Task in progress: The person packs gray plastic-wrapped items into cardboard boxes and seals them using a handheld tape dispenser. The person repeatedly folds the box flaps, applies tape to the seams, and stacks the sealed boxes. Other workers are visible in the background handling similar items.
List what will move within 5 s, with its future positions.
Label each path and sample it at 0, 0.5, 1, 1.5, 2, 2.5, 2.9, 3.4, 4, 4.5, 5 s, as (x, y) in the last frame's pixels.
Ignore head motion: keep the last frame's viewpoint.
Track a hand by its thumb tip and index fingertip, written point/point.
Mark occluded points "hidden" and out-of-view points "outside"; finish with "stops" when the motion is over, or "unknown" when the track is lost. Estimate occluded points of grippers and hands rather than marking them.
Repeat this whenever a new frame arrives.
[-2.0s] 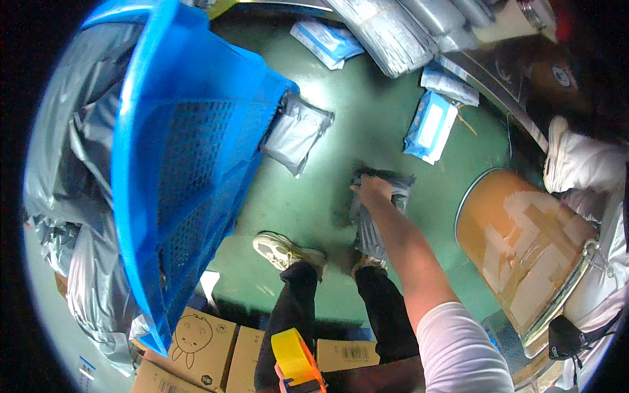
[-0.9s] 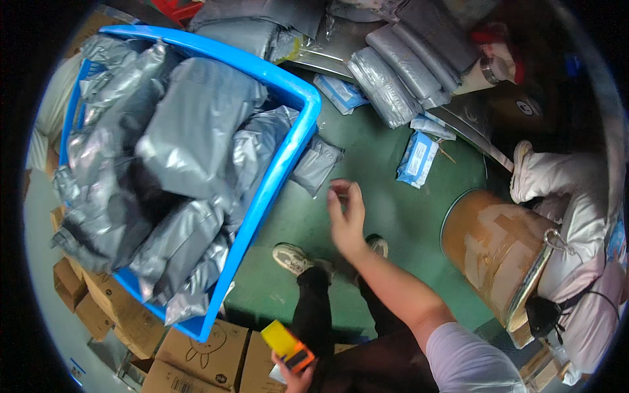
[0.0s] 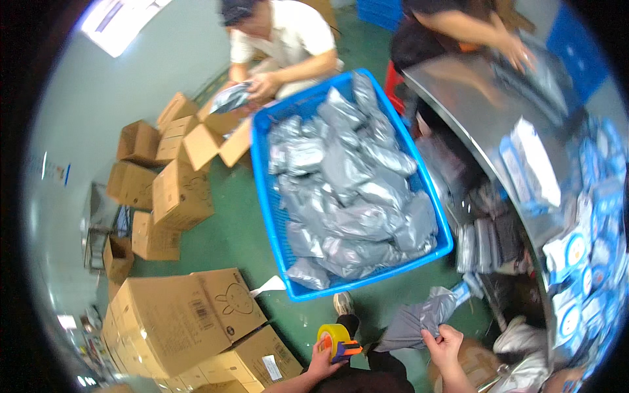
tape dispenser with yellow tape: (337, 343) (226, 381) (114, 341) (127, 343) stops
left hand: (344, 363)/(337, 346) (267, 387)/(247, 371) (135, 339)/(128, 340) (152, 336)/(139, 340) outside outside outside outside outside outside outside
right hand: (422, 331)/(439, 339) (307, 246)/(312, 227) (267, 275)/(267, 263) (194, 317)/(194, 316) outside outside outside outside outside outside outside

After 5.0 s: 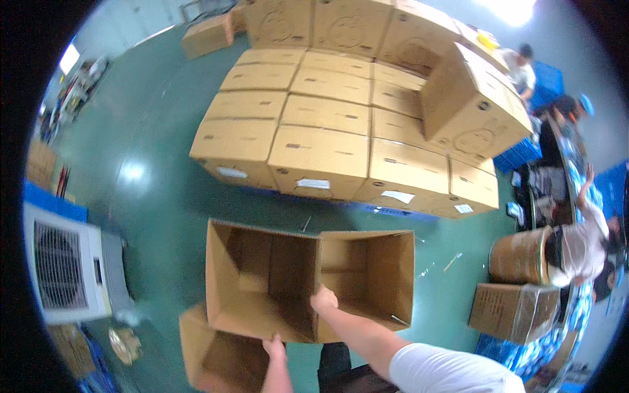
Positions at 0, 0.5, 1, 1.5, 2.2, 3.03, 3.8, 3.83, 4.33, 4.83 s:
open empty cardboard box: (366, 280) (446, 317) (496, 304) (525, 271) (574, 231) (552, 164) (512, 156) (513, 157) (512, 154) (505, 148)
open empty cardboard box: (263, 280) (340, 290) (444, 272) (483, 249) (549, 194) (552, 209) (516, 202) (516, 202) (514, 200) (511, 199)
open empty cardboard box: (224, 356) (210, 292) (218, 255) (262, 286) (305, 284) stops
left hand: (277, 333)/(268, 326) (316, 348)/(312, 339) (368, 329)/(339, 314) (414, 313)/(387, 297) (502, 263)/(479, 244) (534, 236)/(526, 242) (497, 235)/(484, 232) (494, 237)/(481, 234) (488, 239)/(475, 238) (490, 260)/(475, 257)
right hand: (315, 295)/(321, 291) (398, 325)/(401, 318) (467, 308)/(465, 307) (505, 278)/(502, 275) (571, 218)/(567, 213) (553, 189)/(550, 186) (517, 181)/(514, 180) (517, 181)/(514, 180) (516, 181)/(513, 179) (512, 175)/(510, 174)

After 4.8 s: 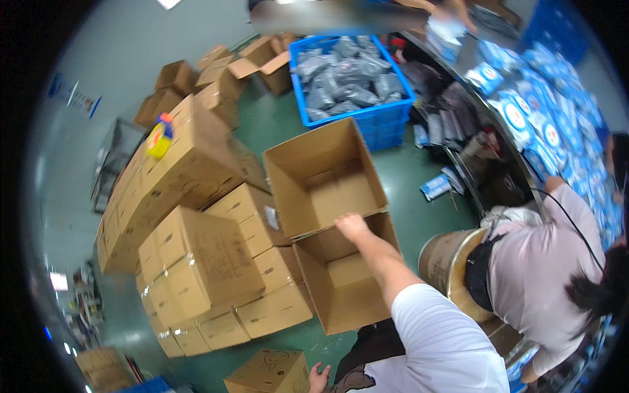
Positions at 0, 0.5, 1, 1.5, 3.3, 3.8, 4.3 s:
open empty cardboard box: (325, 179) (361, 183) stops
open empty cardboard box: (346, 275) (367, 279) (381, 267) (357, 346) hidden hidden hidden
left hand: (329, 366)/(318, 363) (349, 326)/(349, 324) (336, 389)/(332, 389) outside unknown
right hand: (343, 225)/(341, 225) (367, 269)/(368, 240) (399, 311)/(394, 302) (361, 387)/(359, 383) (132, 350)/(67, 301) (199, 223)/(185, 181) (255, 205)/(252, 169)

